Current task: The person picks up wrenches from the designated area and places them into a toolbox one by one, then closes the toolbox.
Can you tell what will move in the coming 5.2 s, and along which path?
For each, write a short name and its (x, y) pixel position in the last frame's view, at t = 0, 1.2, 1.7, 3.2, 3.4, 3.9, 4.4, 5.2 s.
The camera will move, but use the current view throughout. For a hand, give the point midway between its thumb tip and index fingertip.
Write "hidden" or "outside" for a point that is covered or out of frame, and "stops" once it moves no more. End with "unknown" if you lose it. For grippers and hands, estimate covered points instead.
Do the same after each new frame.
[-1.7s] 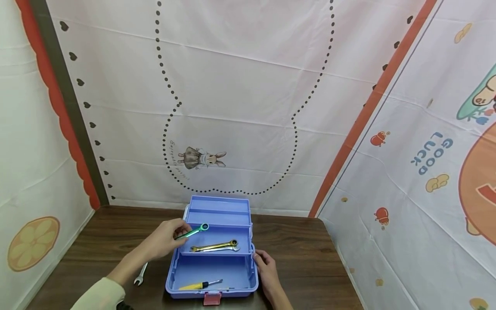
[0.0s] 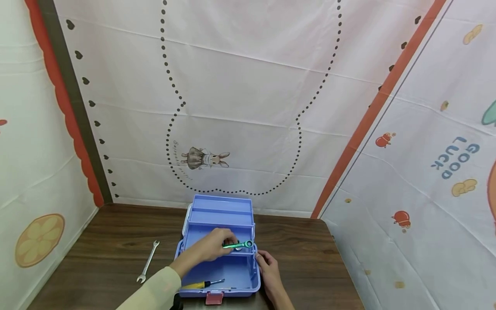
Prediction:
left hand: (232, 248) (231, 248) (225, 244) (170, 232) (165, 235) (155, 241) (147, 251) (146, 259)

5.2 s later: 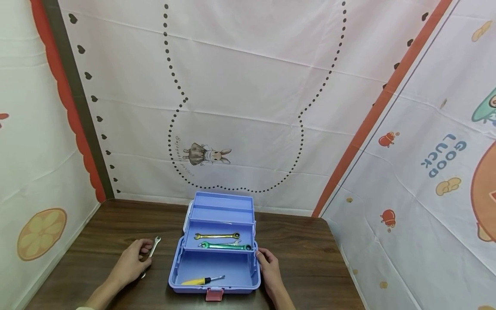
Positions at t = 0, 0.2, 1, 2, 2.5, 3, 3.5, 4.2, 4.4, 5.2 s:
silver open-end wrench: (150, 256) (150, 254) (153, 253) (149, 251) (153, 246) (160, 239) (167, 233) (180, 227) (185, 224) (210, 226)
left hand: (147, 253) (145, 253) (146, 254) (145, 255) (149, 250) (157, 240) (163, 237) (176, 229) (181, 227) (204, 229)

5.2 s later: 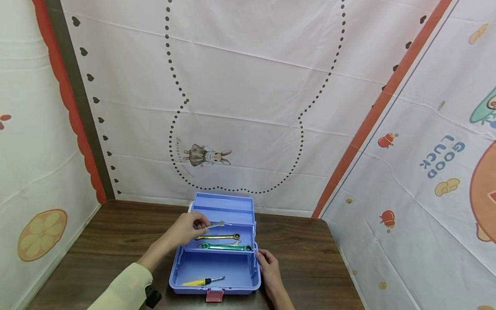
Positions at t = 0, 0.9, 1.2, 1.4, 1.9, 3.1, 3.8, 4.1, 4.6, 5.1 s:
silver open-end wrench: (211, 226) (230, 236) (229, 239) (228, 241) (227, 241) (229, 247) stops
left hand: (204, 230) (226, 239) (226, 241) (226, 243) (225, 243) (224, 238) (202, 229) (190, 223) (176, 214) (167, 210)

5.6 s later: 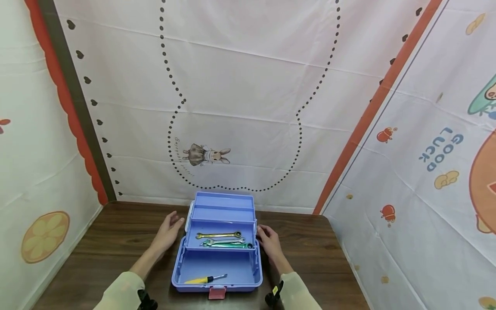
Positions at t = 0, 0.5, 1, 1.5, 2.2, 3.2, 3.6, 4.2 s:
left hand: (174, 215) (181, 225) (184, 228) (183, 227) (182, 223) (178, 213) (177, 213) (181, 221)
right hand: (255, 228) (253, 228) (251, 229) (251, 228) (253, 225) (259, 220) (260, 218) (260, 226)

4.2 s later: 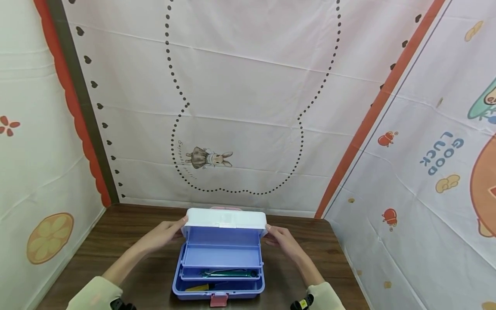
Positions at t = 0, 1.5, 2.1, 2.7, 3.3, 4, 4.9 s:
blue toolbox with white lid and pink latch: (222, 254) (223, 242) stops
left hand: (183, 223) (187, 233) (187, 241) (186, 244) (187, 243) (184, 229) (188, 229)
right hand: (262, 228) (257, 240) (254, 247) (254, 249) (254, 251) (259, 264) (226, 277)

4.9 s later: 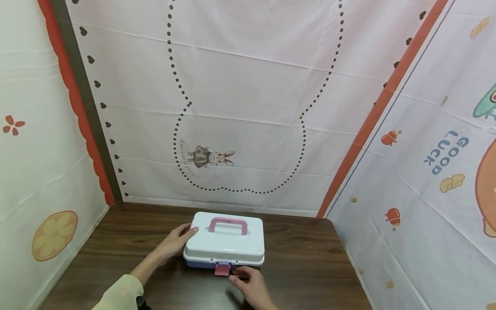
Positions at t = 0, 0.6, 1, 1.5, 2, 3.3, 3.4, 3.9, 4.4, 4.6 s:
right hand: (228, 276) (227, 275) (226, 274) (226, 273) (220, 277) (225, 265) (225, 264) (224, 268) stops

